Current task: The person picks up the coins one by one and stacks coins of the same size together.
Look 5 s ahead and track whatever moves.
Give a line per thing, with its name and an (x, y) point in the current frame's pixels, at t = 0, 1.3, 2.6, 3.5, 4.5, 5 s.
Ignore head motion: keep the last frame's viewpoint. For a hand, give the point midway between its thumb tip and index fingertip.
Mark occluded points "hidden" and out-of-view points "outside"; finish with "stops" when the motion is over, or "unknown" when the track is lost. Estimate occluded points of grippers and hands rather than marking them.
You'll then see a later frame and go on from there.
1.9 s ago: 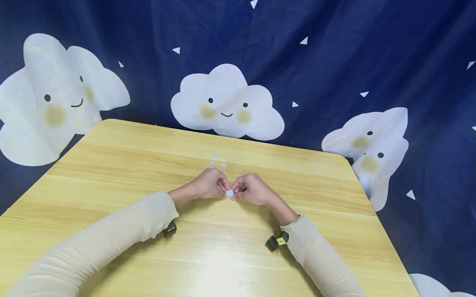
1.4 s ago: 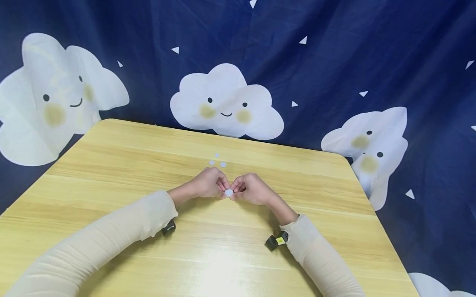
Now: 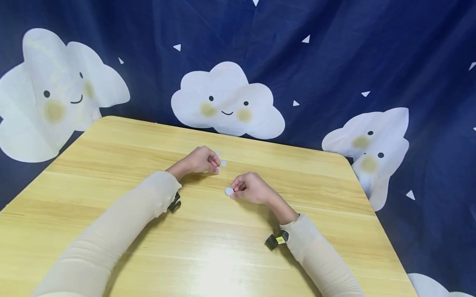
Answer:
medium silver coin: (217, 171) (208, 183) (206, 188) stops
left hand: (217, 170) (204, 185) (202, 189) stops
right hand: (229, 194) (230, 195) (230, 195) (230, 194) (228, 166) (222, 163)

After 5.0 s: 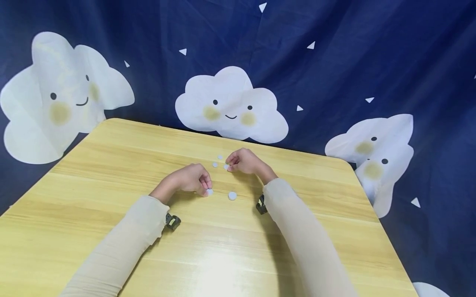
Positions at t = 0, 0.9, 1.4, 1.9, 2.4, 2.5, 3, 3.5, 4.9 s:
medium silver coin: (227, 167) (225, 168) (222, 174) (213, 188) (211, 191) stops
left hand: (205, 193) (206, 193) (206, 193) (205, 193) (204, 193) (204, 193) (203, 193) (203, 193) (201, 182)
right hand: (225, 167) (226, 168) (222, 173) (213, 186) (212, 189) (211, 189) (211, 189) (211, 193) (209, 194)

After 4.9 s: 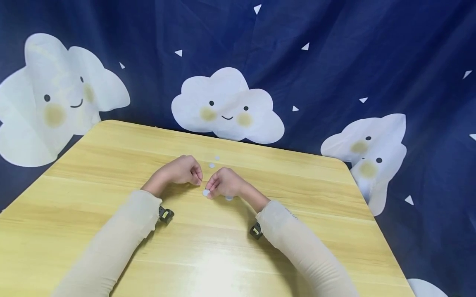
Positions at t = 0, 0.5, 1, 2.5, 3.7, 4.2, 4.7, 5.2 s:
small silver coin: (212, 166) (212, 166) (211, 165) (194, 179) (186, 188) stops
left hand: (197, 183) (202, 170) (209, 167) (190, 180) (183, 190) stops
right hand: (206, 195) (206, 195) (205, 195) (205, 195) (206, 195) (206, 194) (209, 178) (219, 158)

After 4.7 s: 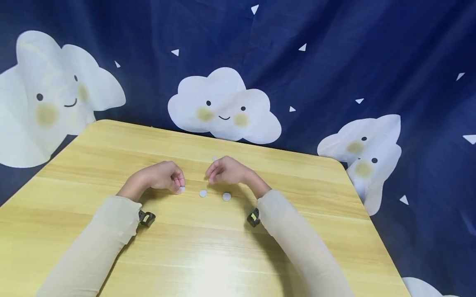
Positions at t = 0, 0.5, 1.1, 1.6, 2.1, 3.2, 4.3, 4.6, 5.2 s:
small silver coin: (214, 159) (214, 159) (215, 159) (213, 158) (213, 158) (206, 157) (191, 181) (187, 184) (184, 187)
right hand: (207, 178) (216, 158) (213, 159) (212, 159) (211, 160) (205, 157) (190, 181) (188, 183) (185, 186)

